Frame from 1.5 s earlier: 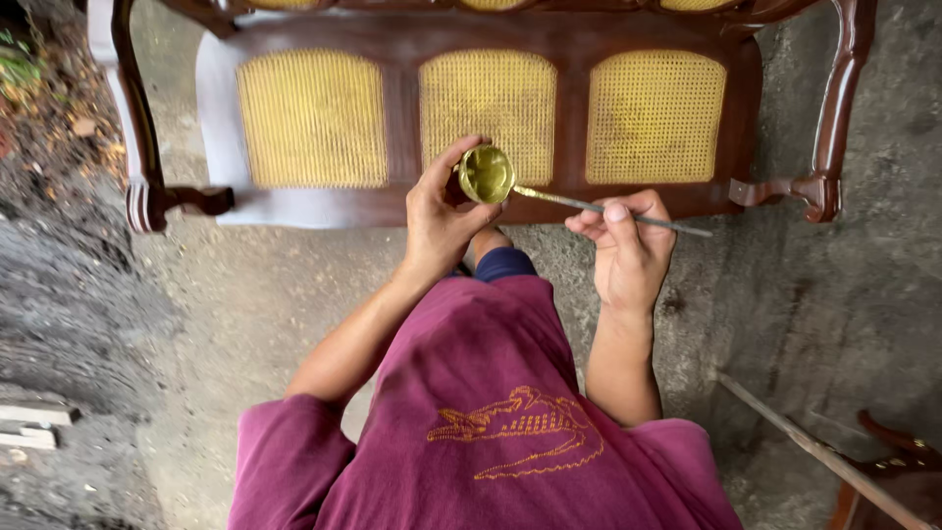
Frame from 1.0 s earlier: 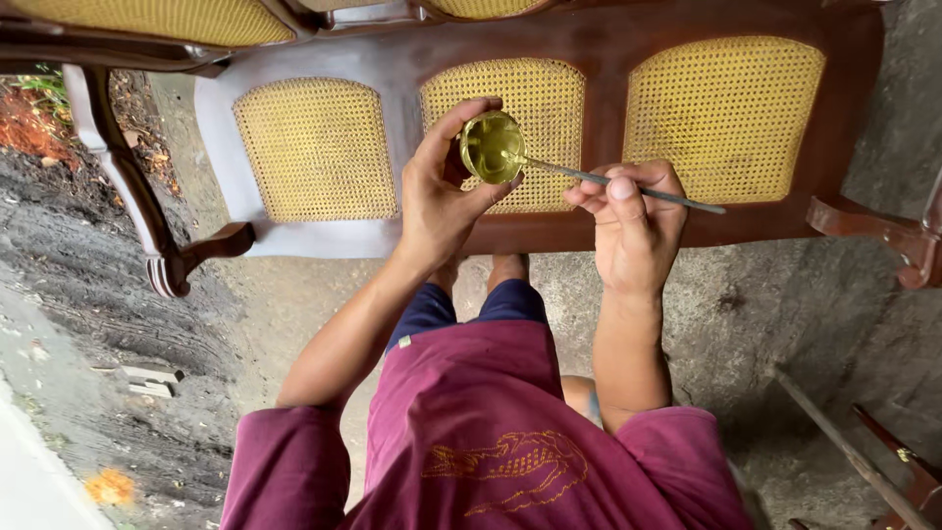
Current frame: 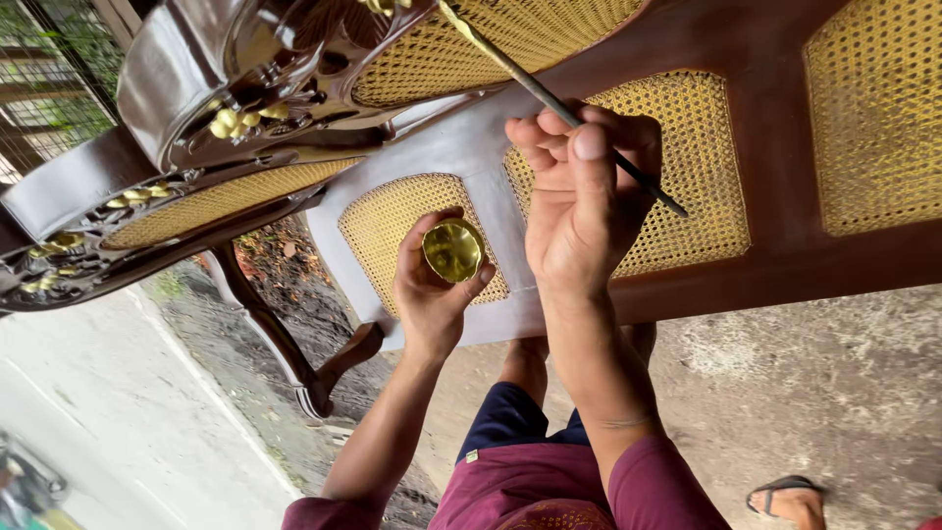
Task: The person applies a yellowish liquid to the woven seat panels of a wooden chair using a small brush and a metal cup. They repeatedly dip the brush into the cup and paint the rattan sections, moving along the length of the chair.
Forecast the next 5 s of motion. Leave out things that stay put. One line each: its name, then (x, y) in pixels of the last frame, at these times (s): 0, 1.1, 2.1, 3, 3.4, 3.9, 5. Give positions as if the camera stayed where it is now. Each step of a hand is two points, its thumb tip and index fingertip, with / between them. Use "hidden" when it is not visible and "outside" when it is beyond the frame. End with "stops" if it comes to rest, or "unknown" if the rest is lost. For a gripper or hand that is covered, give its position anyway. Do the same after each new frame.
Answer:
thin gray-handled paintbrush: (562, 110) (549, 86) (543, 79) (553, 85) (550, 93) (559, 99) (549, 126)
right hand: (585, 139)/(589, 130) (579, 111)/(580, 96) (568, 112)/(569, 99) (582, 112)/(576, 112) (573, 114)/(565, 117) (574, 121)/(568, 125) (535, 148)/(563, 138)

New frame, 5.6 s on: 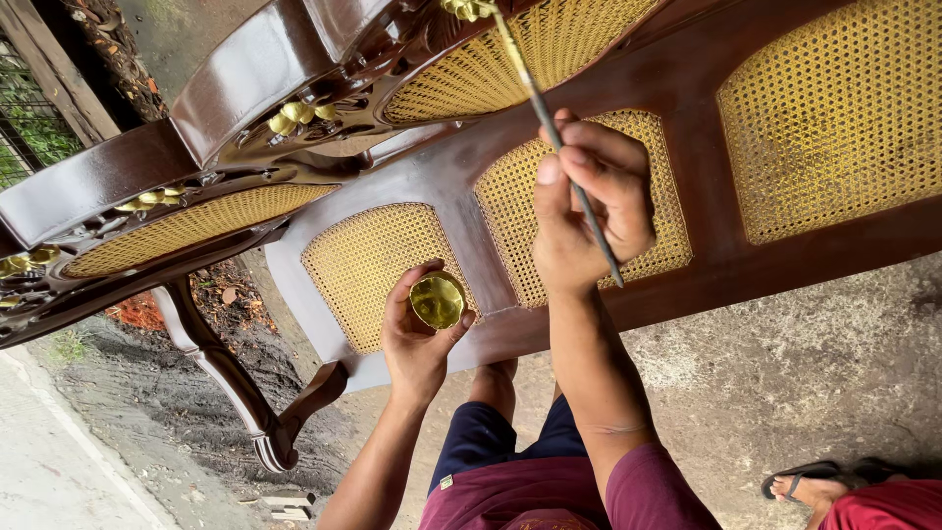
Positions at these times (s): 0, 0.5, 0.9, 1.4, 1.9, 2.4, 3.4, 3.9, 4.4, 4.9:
small metal cup of gold paint: (437, 300) (438, 297) (444, 298) (453, 297) (451, 296) (449, 296) (481, 349) (544, 448) (580, 518) (581, 529)
thin gray-handled paintbrush: (558, 144) (568, 166) (565, 154) (567, 138) (566, 136) (585, 132) (705, 416) outside outside outside
left hand: (471, 319)/(427, 267) (472, 316)/(426, 266) (475, 317)/(430, 266) (480, 316)/(439, 267) (478, 313)/(438, 263) (479, 314)/(436, 264) (498, 373)/(464, 323) (568, 484)/(538, 418) outside/(565, 493) outside/(567, 514)
right hand: (548, 158)/(568, 150) (564, 187)/(589, 177) (557, 168)/(576, 161) (555, 133)/(563, 133) (556, 128)/(563, 126) (575, 133)/(596, 123) (706, 421)/(721, 410) outside outside outside

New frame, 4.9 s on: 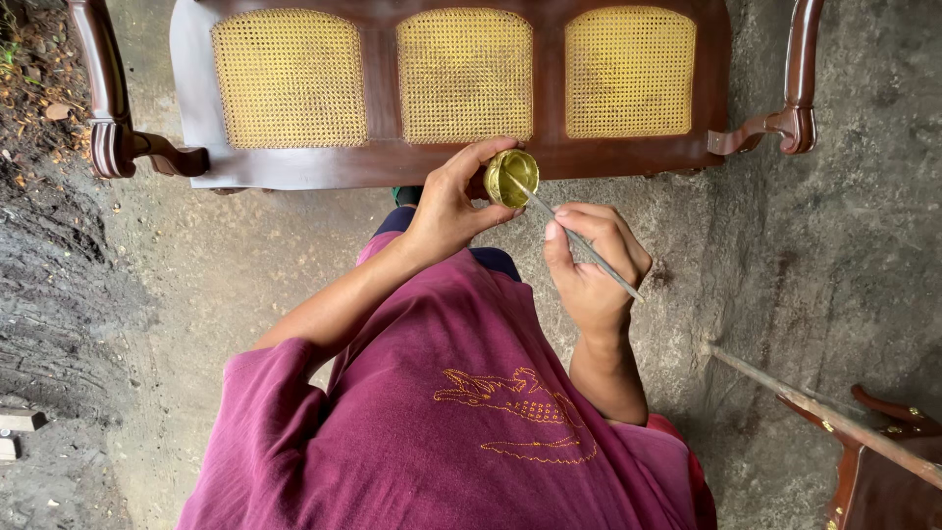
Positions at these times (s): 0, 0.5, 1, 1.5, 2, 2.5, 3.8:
small metal cup of gold paint: (511, 178) (498, 131) outside outside outside (479, 3) (476, 7)
thin gray-handled paintbrush: (575, 238) (605, 148) outside outside outside outside outside
left hand: (518, 211)/(515, 140) (507, 164)/(496, 89) (512, 26)/outside outside (491, 17)/outside (497, 25)/outside (491, 26)/outside
right hand: (552, 219)/(568, 216) (597, 142)/(605, 140) outside outside outside outside outside

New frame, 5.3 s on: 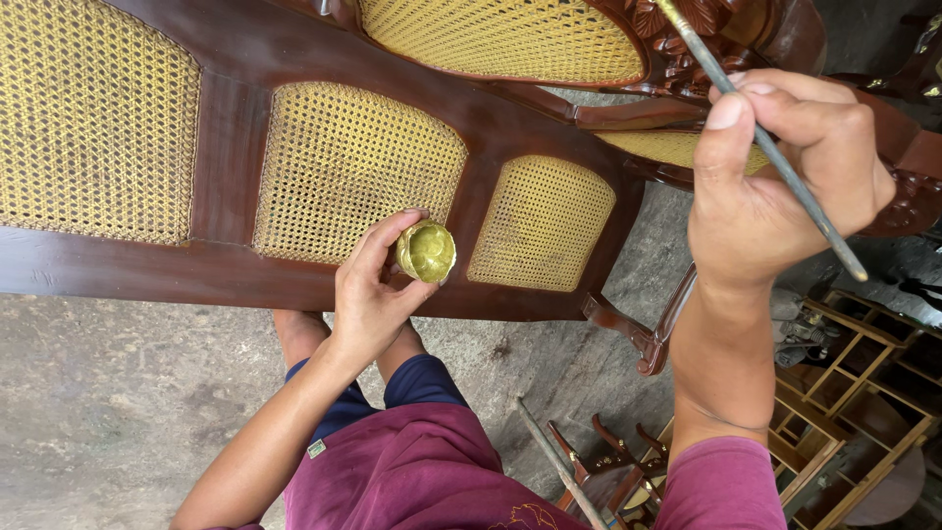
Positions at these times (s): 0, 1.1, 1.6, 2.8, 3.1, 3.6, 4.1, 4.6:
small metal cup of gold paint: (427, 252) (426, 255) (446, 210) (471, 219) (471, 221) (481, 216) (420, 223) (405, 217)
thin gray-handled paintbrush: (758, 132) (776, 142) (615, 268) (588, 255) (596, 266) (637, 280) (716, 212) (719, 216)
left hand: (437, 276)/(415, 213) (436, 279)/(414, 216) (451, 239)/(435, 168) (476, 244)/(467, 171) (478, 250)/(472, 175) (490, 250)/(488, 169) (423, 259)/(429, 178) (407, 253)/(416, 173)
right hand: (736, 90)/(761, 106) (756, 103)/(785, 121) (614, 277)/(630, 266) (585, 249)/(585, 250) (602, 262)/(599, 263) (649, 282)/(642, 271) (711, 197)/(725, 203) (719, 195)/(730, 203)

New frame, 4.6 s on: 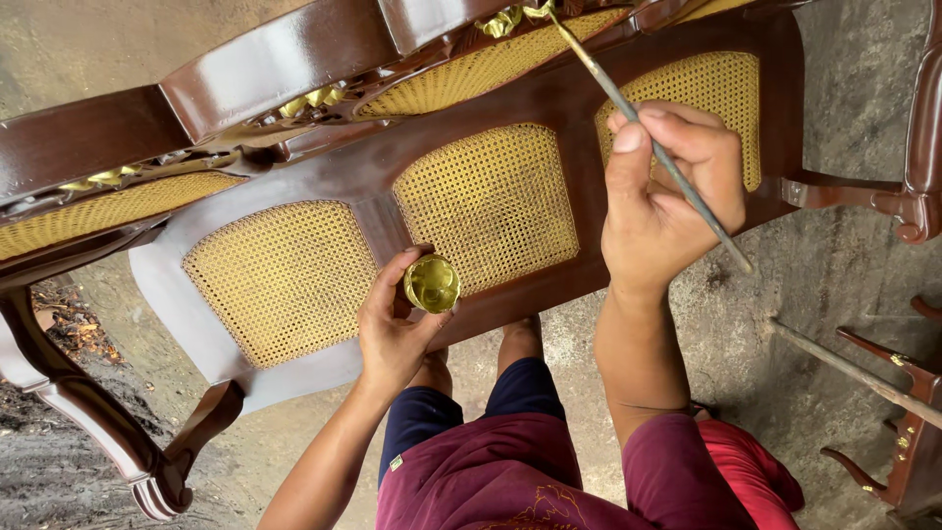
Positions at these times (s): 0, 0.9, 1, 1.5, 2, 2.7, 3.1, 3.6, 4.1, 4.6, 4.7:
small metal cup of gold paint: (431, 283) (426, 284) (426, 283) (426, 285) (420, 286) (425, 284) (426, 286) (429, 287) (425, 287) (450, 239) (454, 242)
thin gray-handled paintbrush: (648, 138) (658, 135) (661, 131) (641, 137) (662, 122) (666, 117) (636, 119) (620, 129) (626, 126) (584, 299) (574, 306)
left hand: (452, 304)/(417, 250) (446, 306)/(411, 252) (447, 307)/(411, 252) (447, 306)/(410, 252) (441, 305)/(407, 252) (450, 306)/(416, 251) (450, 308)/(416, 253) (453, 308)/(417, 253) (451, 308)/(414, 255) (469, 259)/(430, 209) (474, 264)/(433, 211)
right hand: (630, 119)/(652, 116) (635, 110)/(656, 105) (636, 111)/(653, 109) (622, 105)/(643, 105) (649, 111)/(665, 111) (660, 98)/(662, 105) (632, 111)/(635, 120) (613, 120)/(623, 124) (617, 112)/(630, 112) (553, 290)/(569, 277) (539, 294)/(557, 280)

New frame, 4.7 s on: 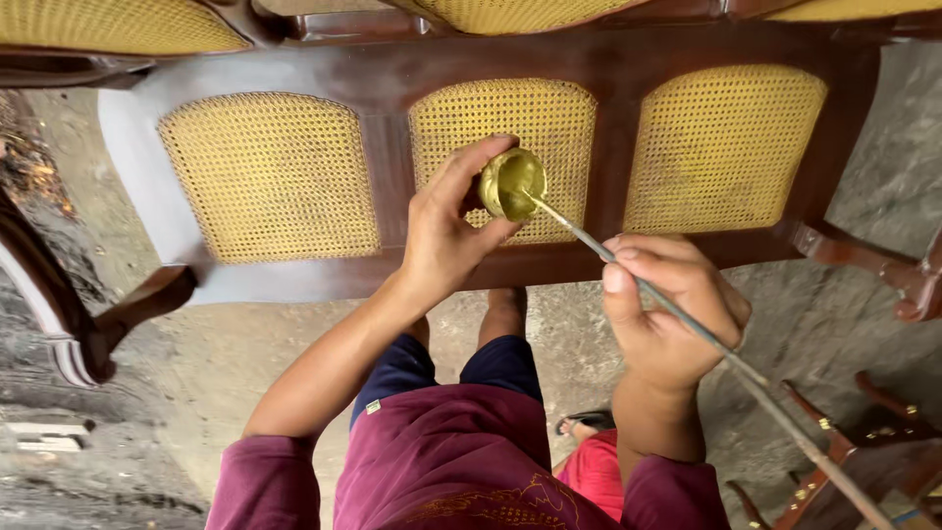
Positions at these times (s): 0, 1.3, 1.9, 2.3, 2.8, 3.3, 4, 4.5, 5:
small metal cup of gold paint: (512, 184) (461, 200) (438, 219) (438, 221) (434, 223) (434, 226) stops
thin gray-handled paintbrush: (643, 284) (649, 159) (658, 78) (637, 74) (629, 75) (647, 84) (661, 73) (678, 66) (684, 68)
left hand: (522, 216)/(504, 141) (490, 228)/(435, 161) (469, 239)/(415, 183) (468, 241)/(414, 183) (466, 241)/(411, 187) (466, 244)/(411, 189) (465, 250)/(412, 196) stops
right hand: (607, 260)/(632, 251) (674, 165)/(685, 158) (634, 52)/(658, 49) (616, 58)/(640, 48) (610, 57)/(630, 52) (619, 58)/(644, 59) (634, 39)/(662, 56) (646, 30)/(670, 50) (654, 18)/(685, 44)

